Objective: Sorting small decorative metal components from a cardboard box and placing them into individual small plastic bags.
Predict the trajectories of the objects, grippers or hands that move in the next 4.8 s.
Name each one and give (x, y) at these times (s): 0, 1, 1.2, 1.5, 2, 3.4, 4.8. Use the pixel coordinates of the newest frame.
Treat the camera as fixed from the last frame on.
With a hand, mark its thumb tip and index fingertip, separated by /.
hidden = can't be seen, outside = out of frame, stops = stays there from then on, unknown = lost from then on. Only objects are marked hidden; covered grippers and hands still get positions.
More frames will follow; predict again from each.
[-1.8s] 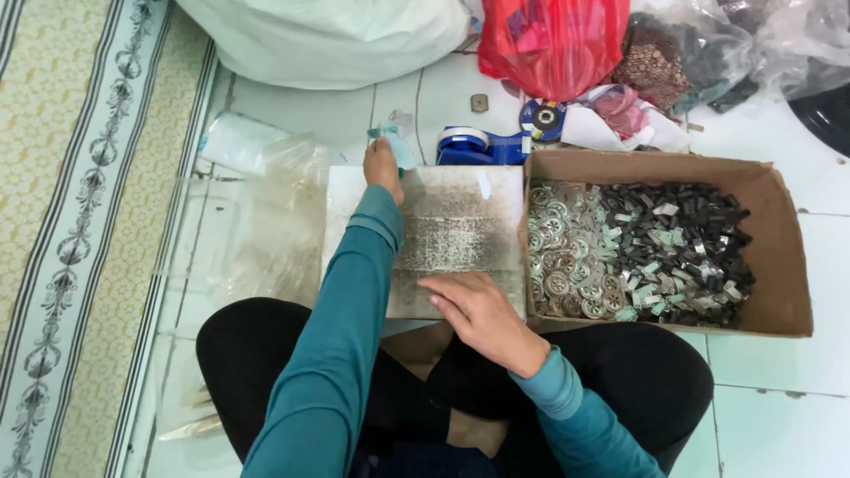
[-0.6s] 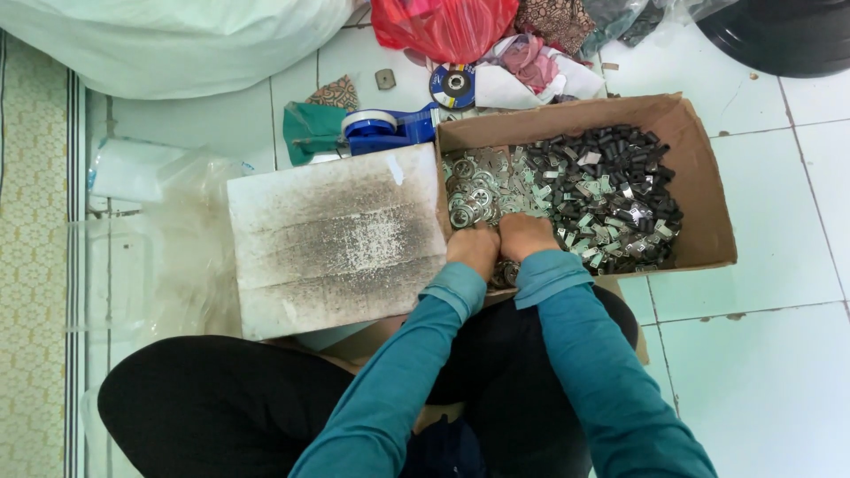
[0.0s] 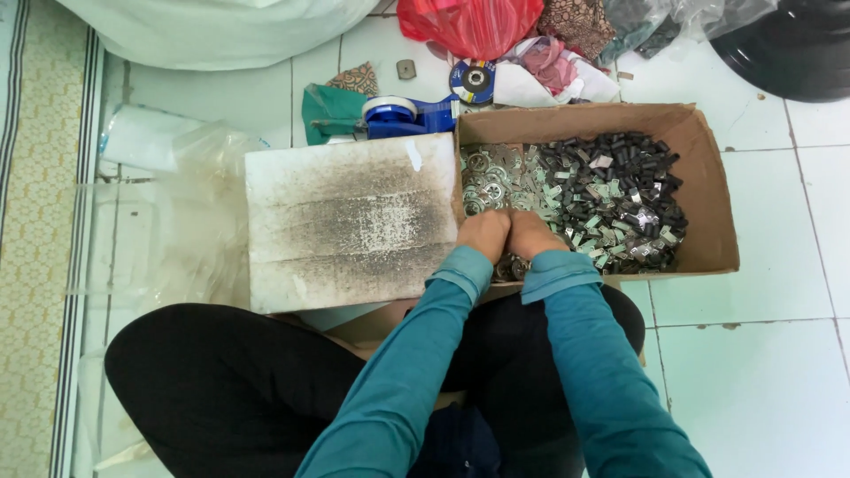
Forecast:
round silver metal buckle: hidden (472, 197) (414, 183) (372, 185) stops
left hand: (494, 228)/(495, 226) (462, 204)/(461, 194) (404, 189)/(400, 185) (362, 185)/(345, 179) (447, 184)/(446, 167) (405, 193)/(402, 185) (494, 198)/(490, 186)
right hand: (511, 228)/(510, 228) (474, 195)/(478, 184) (418, 181)/(415, 173) (374, 179)/(379, 171) (472, 161)/(473, 150) (416, 187)/(409, 175) (508, 193)/(502, 182)

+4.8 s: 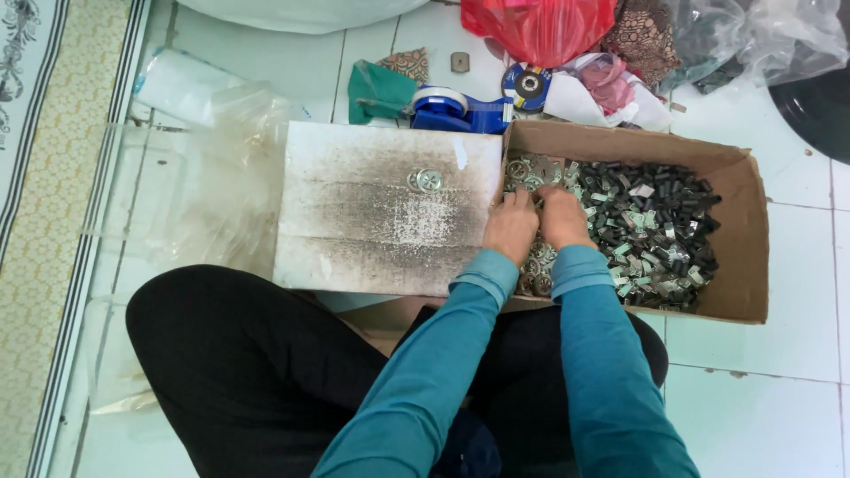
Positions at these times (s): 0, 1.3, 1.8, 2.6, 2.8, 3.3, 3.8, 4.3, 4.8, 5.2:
round silver metal buckle: hidden hidden hidden (525, 212) (522, 208) (446, 191) stops
left hand: (527, 211)/(526, 198) (470, 193)/(481, 185) (510, 209)/(520, 195) (513, 209)/(519, 192) (514, 208)/(519, 194) (440, 200)/(437, 191) (501, 199)/(507, 191) (525, 206)/(525, 200) (522, 202)/(525, 172) (480, 183)/(473, 175)
right hand: (541, 208)/(536, 196) (498, 183)/(492, 169) (518, 218)/(516, 202) (536, 215)/(534, 210) (531, 208)/(531, 201) (456, 194)/(454, 188) (529, 181)/(531, 166) (532, 212)/(535, 191) (547, 190)/(548, 186) (498, 183)/(497, 165)

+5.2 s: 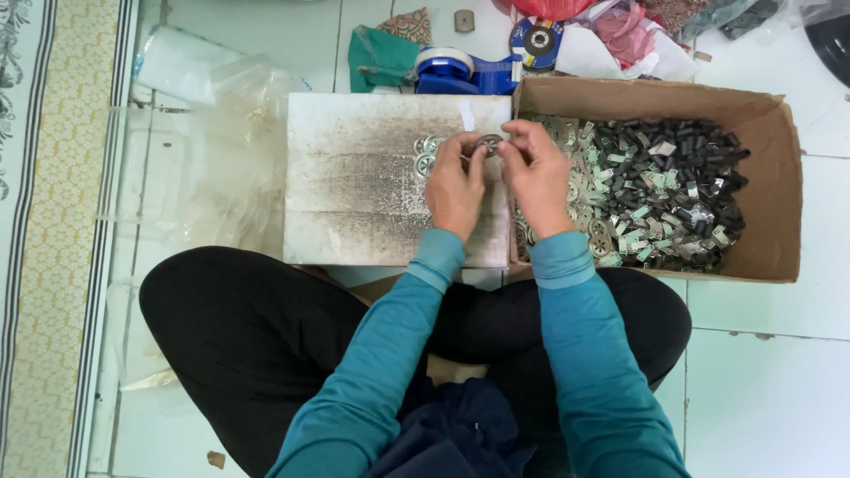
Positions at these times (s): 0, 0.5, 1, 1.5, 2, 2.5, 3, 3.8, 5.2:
round silver metal buckle: (490, 143) (454, 146) stops
round silver metal buckle: hidden hidden hidden (543, 179) (459, 173) (454, 165) (437, 176) stops
round silver metal buckle: hidden hidden hidden hidden hidden hidden hidden (545, 148) (458, 169)
left hand: (484, 149)/(477, 141) (452, 158)/(425, 139) (539, 195)/(541, 191) (527, 191)/(535, 168) (452, 177)/(448, 171) (456, 171)/(460, 158) (539, 185)/(542, 178) (543, 153)/(546, 146) (533, 168)/(532, 162)
right hand: (503, 147)/(502, 128) (464, 170)/(465, 137) (553, 180)/(552, 174) (554, 182)/(555, 175) (462, 178)/(469, 173) (503, 163)/(510, 160) (567, 189)/(565, 174) (548, 155)/(552, 144) (548, 172)/(546, 163)

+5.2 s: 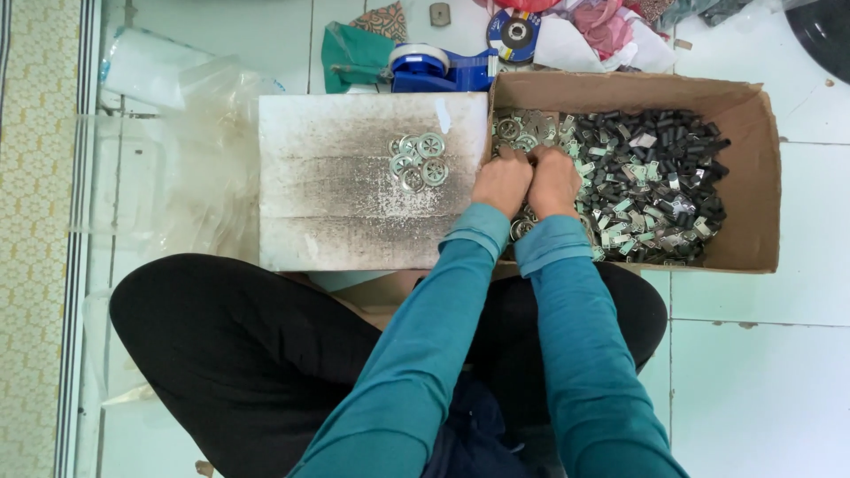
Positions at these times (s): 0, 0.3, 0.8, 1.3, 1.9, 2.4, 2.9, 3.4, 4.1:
round silver metal buckle: hidden hidden (521, 154) (414, 171) (413, 176) (413, 176) (413, 176) (413, 176) hidden
left hand: (514, 164)/(513, 158) (513, 169)/(513, 170) (504, 164)/(505, 136) (400, 182)/(393, 169) (521, 171)/(525, 167) (515, 165)/(518, 164) (512, 161)/(516, 150) (510, 158)/(513, 142) (458, 169)/(457, 149)
right hand: (530, 167)/(528, 158) (525, 169)/(522, 153) (527, 157)/(524, 160) (421, 170)/(415, 165) (532, 154)/(532, 145) (512, 163)/(524, 148) (527, 159)/(532, 156) (522, 160)/(520, 153) (514, 142)/(512, 131)

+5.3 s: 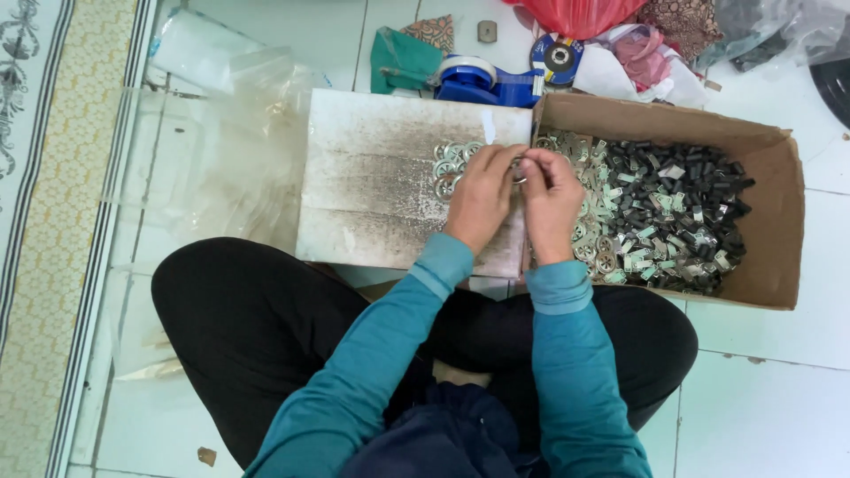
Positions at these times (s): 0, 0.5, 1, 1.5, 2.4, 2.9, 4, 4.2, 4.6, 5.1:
round silver metal buckle: (518, 170) (461, 169) hidden hidden hidden hidden (484, 180) stops
small clear plastic bag: hidden hidden hidden (251, 190) (217, 126) (403, 204) (368, 212) (371, 212) (382, 216) (394, 214)
left hand: (512, 172)/(527, 146) (418, 151)/(424, 135) (251, 160)/(256, 154) (249, 200)/(228, 178) (131, 118)/(172, 101) (355, 193)/(381, 206) (414, 198)/(413, 160) (410, 197)/(410, 162) (403, 192)/(411, 170) (424, 187)/(442, 175)
right hand: (524, 162)/(524, 152) (463, 167)/(457, 155) (263, 177)/(247, 170) (276, 205)/(247, 182) (272, 174)/(271, 175) (466, 151)/(455, 134) (422, 220)/(433, 174) (444, 197)/(445, 165) (457, 191)/(461, 157) (476, 164)/(480, 146)

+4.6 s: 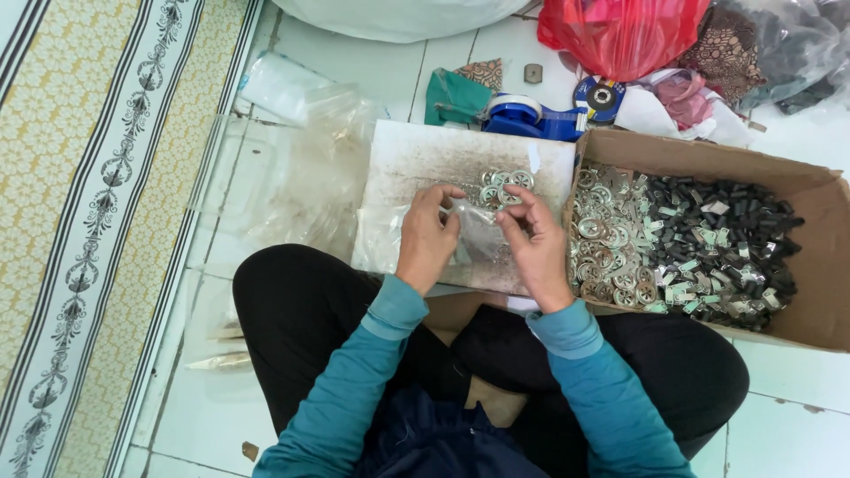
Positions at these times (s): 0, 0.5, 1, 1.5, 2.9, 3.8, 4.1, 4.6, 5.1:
round silver metal buckle: (526, 208) (526, 208) (526, 208) (526, 208) (526, 208) (526, 208) (528, 209) (537, 178) hidden
small clear plastic bag: (432, 235) (441, 234) (451, 232) (477, 221) (485, 173) (498, 187) (468, 151) (482, 186) (478, 168)
left hand: (452, 215)/(461, 195) (470, 211)/(487, 201) (473, 205)/(487, 190) (456, 197)/(476, 163) (439, 167)/(468, 115) (468, 172)/(481, 142) (438, 144)/(453, 95) (455, 171)/(466, 136) (437, 148)/(449, 113)
right hand: (501, 216)/(507, 186) (519, 194)/(523, 178) (541, 184)/(544, 174) (523, 203)/(527, 189) (524, 189)/(525, 167) (544, 166)/(549, 148) (524, 209)/(531, 181) (538, 181)/(542, 170) (526, 144)/(520, 126)

